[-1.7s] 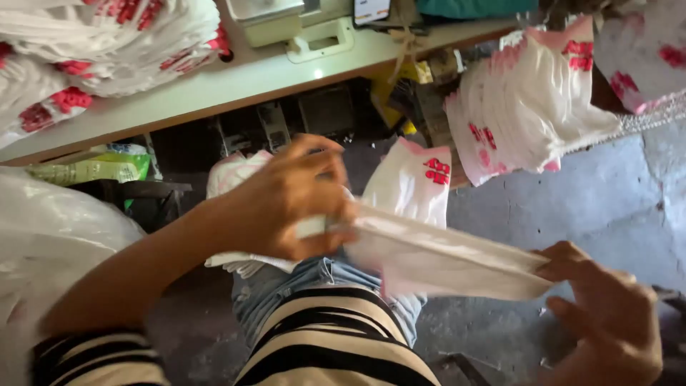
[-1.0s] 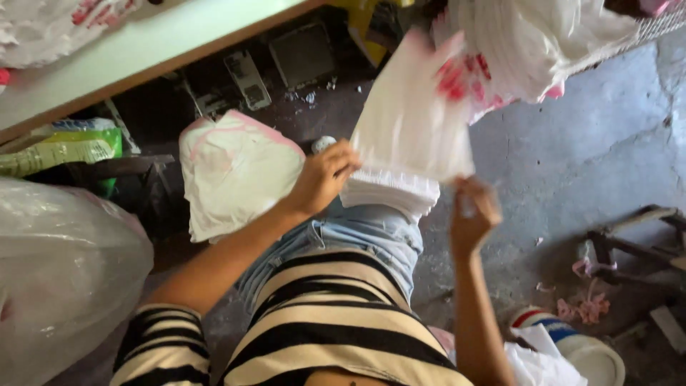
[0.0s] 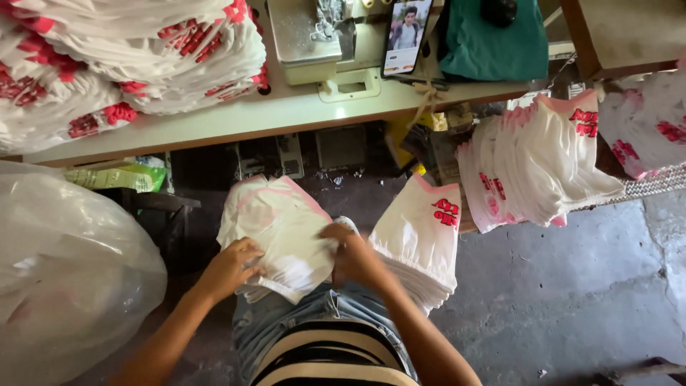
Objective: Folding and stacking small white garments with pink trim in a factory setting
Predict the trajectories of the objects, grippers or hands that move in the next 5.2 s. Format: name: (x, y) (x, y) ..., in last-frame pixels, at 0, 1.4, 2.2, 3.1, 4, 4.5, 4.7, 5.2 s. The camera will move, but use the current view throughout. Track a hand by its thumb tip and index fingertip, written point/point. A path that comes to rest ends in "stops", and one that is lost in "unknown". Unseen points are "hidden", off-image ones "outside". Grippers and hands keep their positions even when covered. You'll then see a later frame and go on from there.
white pink-trimmed garment: (283, 234) (304, 275) (318, 184) (430, 237) (486, 266) (498, 288) (444, 248) (503, 245)
left hand: (261, 270)/(263, 258) (321, 214)/(307, 220) (284, 210)/(257, 203) (346, 232)/(338, 216) (447, 232)/(468, 228) (402, 259)/(422, 275) (356, 265)/(369, 253) (457, 203)/(455, 195)
right hand: (328, 262)/(319, 234) (365, 283)/(355, 271) (355, 207)/(362, 163) (523, 265)/(487, 254) (482, 269)/(488, 258) (486, 309)/(509, 306) (522, 322)/(527, 299) (569, 241)/(577, 245)

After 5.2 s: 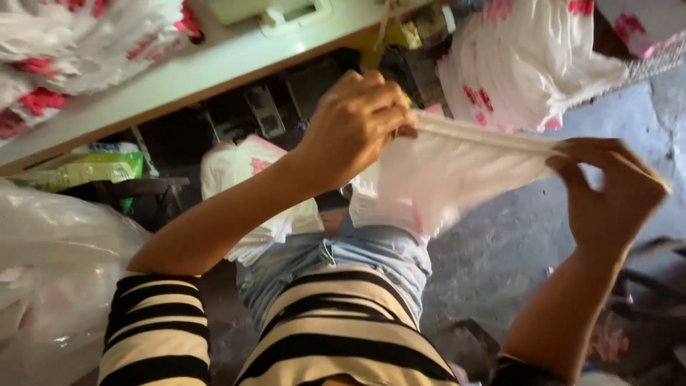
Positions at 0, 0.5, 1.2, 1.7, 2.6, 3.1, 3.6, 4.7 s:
white pink-trimmed garment: (456, 169) (406, 152) (381, 186) stops
white pink-trimmed garment: (238, 169) (238, 169) (238, 169) (238, 169) (238, 169) (208, 204) (215, 183) (246, 93)
left hand: (414, 130)/(410, 121) (362, 201)/(361, 199) (417, 236)/(435, 220) (416, 245)/(442, 244) (241, 250)/(233, 227) (231, 235)/(231, 231) (206, 179)/(205, 177) (221, 134)/(224, 133)
right hand: (548, 147)/(558, 150) (440, 218)/(438, 214) (422, 157)/(403, 151) (379, 151)/(387, 125) (264, 246)/(247, 227) (273, 242)/(269, 224) (258, 157)/(250, 142) (359, 171)/(347, 130)

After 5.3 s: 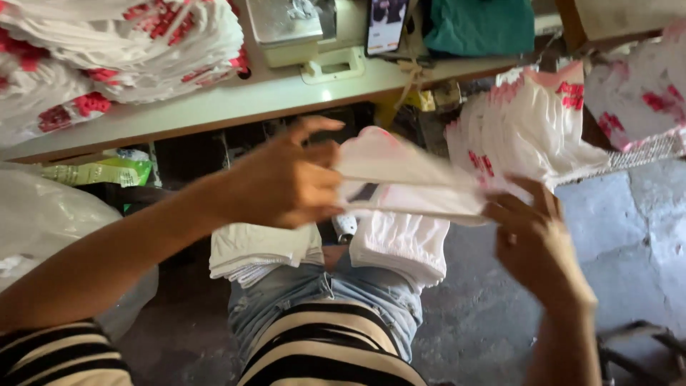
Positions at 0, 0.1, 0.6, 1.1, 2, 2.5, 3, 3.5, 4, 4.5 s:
white pink-trimmed garment: (402, 180) (404, 195) (506, 203) (430, 196) (359, 223) stops
white pink-trimmed garment: (263, 241) (263, 241) (263, 241) (263, 241) (248, 213) (230, 196) (293, 229) (275, 181) (250, 234) hidden
left hand: (345, 216)/(344, 213) (331, 224)/(338, 208) (426, 174)/(432, 165) (360, 245)/(363, 245) (246, 258)/(248, 251) (228, 213)/(209, 177) (259, 165)/(274, 171) (264, 182)/(245, 183) (321, 204)/(279, 214) (329, 232)/(340, 211)
right hand: (513, 227)/(481, 208) (518, 257)/(500, 237) (567, 210)/(577, 211) (446, 281)/(438, 270) (266, 255)/(266, 251) (259, 205)/(259, 200) (327, 204)/(330, 177) (346, 206)/(343, 143) (346, 194)/(327, 194) (537, 271)/(518, 249)

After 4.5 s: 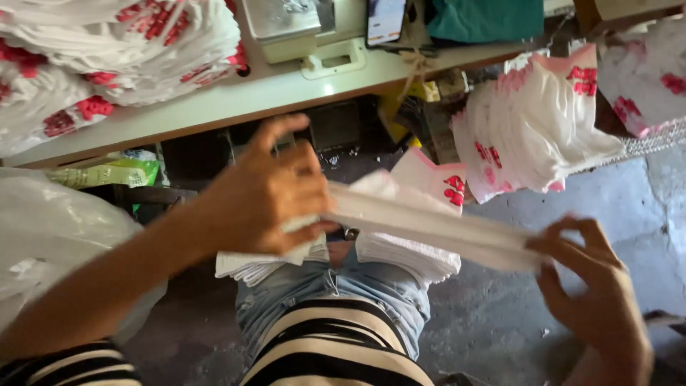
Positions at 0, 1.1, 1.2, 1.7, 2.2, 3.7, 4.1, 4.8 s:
white pink-trimmed garment: (418, 220) (628, 333) (631, 327) (596, 294) (601, 290) (430, 194) (410, 194) (410, 194)
left hand: (332, 230)/(342, 208) (469, 249)/(478, 254) (466, 250)/(486, 233) (442, 222)/(471, 230) (394, 231)/(402, 245) (366, 243)/(370, 245) (414, 253)/(413, 236) (406, 262)/(447, 267)
right hand: (548, 265)/(528, 242) (619, 268)/(599, 277) (616, 273)/(597, 284) (610, 247)/(588, 246) (545, 287)/(536, 285) (452, 271)/(446, 261) (473, 241)/(454, 226) (402, 176)/(415, 157)

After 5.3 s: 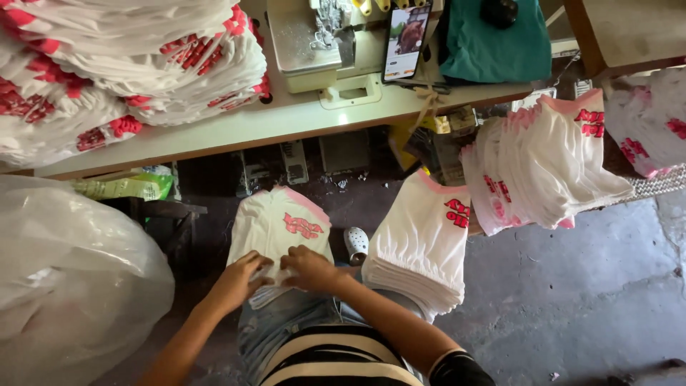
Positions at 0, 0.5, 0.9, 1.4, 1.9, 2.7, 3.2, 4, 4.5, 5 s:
white pink-trimmed garment: (279, 231) (272, 233) (270, 226) (339, 286) (336, 195) (424, 249) (480, 274) (433, 225) stops
left hand: (271, 281)/(275, 266) (263, 277)/(264, 271) (261, 223)/(255, 206) (276, 196)/(288, 198) (291, 208)/(271, 202) (365, 260)/(357, 255) (439, 211)/(437, 215) (383, 266)/(385, 265) (435, 289)/(443, 267) (431, 292)/(470, 303)
right hand: (285, 287)/(283, 270) (277, 274)/(285, 265) (289, 222)/(288, 209) (369, 192)/(371, 169) (387, 205)/(397, 168) (547, 291)/(520, 284) (569, 256)/(577, 251) (466, 298)/(458, 289) (487, 305)/(465, 284) (419, 210)/(434, 183)

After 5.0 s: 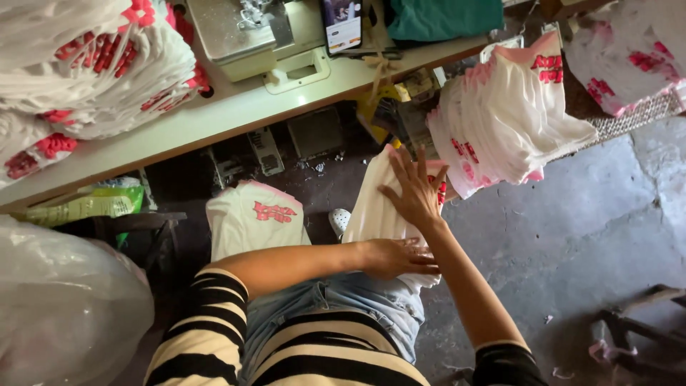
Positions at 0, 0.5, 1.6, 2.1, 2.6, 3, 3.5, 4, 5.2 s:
left hand: (404, 265)/(442, 270) (412, 271)/(439, 275) (426, 269)/(440, 264) (431, 257)/(435, 251) (437, 269)/(447, 248) (434, 260)/(445, 256) (435, 259)/(441, 260) (435, 259)/(440, 255) (435, 267)/(445, 262)
right hand: (380, 186)/(391, 155) (406, 193)/(423, 165) (455, 267)/(454, 255) (452, 279)/(446, 270) (441, 280)/(442, 265) (444, 290)/(441, 273) (443, 290)/(440, 273) (446, 288)/(444, 269) (442, 298)/(436, 277)

